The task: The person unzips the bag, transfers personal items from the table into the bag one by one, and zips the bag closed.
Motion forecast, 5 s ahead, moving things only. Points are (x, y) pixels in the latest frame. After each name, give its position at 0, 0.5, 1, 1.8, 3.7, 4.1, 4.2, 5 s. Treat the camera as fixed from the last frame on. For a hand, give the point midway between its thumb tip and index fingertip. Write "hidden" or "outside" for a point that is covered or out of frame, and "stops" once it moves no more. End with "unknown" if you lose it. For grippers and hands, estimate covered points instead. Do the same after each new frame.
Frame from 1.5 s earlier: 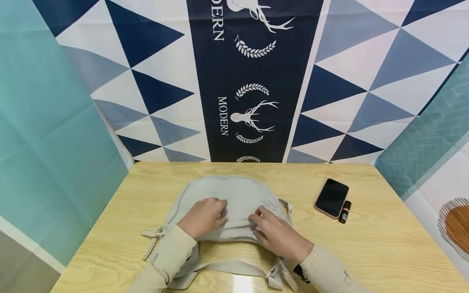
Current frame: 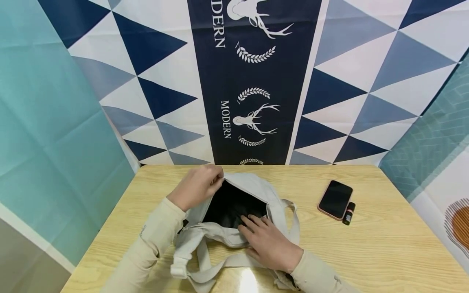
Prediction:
black lipstick tube with pink band: (349, 213) (349, 213) (349, 213) hidden hidden (381, 198) (376, 195) (345, 184)
right hand: (249, 240) (249, 241) (261, 238) (334, 199) unknown

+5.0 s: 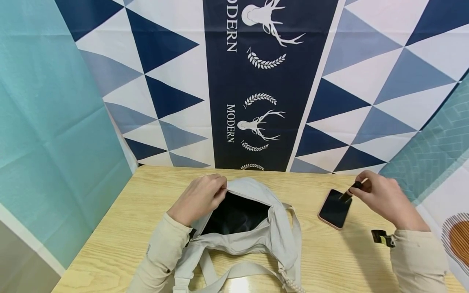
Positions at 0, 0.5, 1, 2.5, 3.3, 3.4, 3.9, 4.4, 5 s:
smartphone in pink case: (335, 208) (335, 208) (335, 208) (335, 208) (335, 208) (335, 208) (335, 208) (334, 208) (323, 204)
black lipstick tube with pink band: (350, 192) (331, 194) (305, 199) (236, 221) stops
right hand: (359, 188) (341, 190) (316, 201) (253, 220) (275, 212) (280, 208) (321, 194) (344, 197) (333, 204)

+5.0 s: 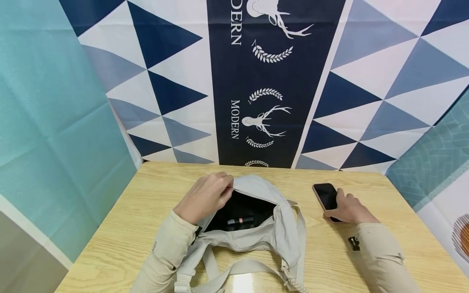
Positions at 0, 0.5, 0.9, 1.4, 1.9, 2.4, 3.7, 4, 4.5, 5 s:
smartphone in pink case: (331, 203) (331, 204) (328, 205) (315, 217) (288, 232) (264, 221) (247, 204) stops
right hand: (341, 203) (341, 212) (341, 209) (329, 222) (304, 238) (280, 228) (259, 216) (255, 235) (254, 232) (256, 226)

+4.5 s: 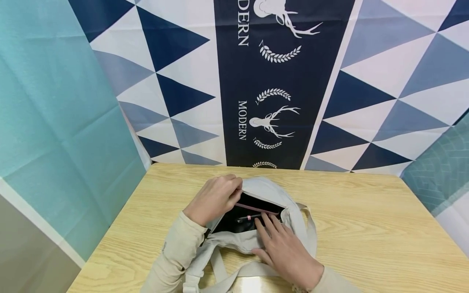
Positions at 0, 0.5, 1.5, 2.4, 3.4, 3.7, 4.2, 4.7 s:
light grey shoulder bag: (254, 216) (254, 217) (252, 220) (247, 225) stops
left hand: (246, 191) (247, 193) (240, 206) (200, 251) (211, 255) (217, 251) (208, 255) (208, 253)
right hand: (261, 234) (264, 228) (269, 247) (201, 261) (205, 247) (215, 245) (230, 241) (241, 234)

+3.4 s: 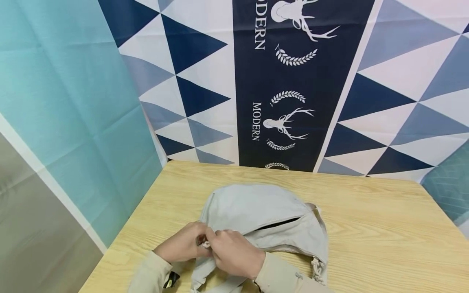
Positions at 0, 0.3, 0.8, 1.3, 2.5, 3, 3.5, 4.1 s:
right hand: (218, 242) (228, 241) (242, 238) (253, 232) (292, 225) (311, 219) (327, 214) unknown

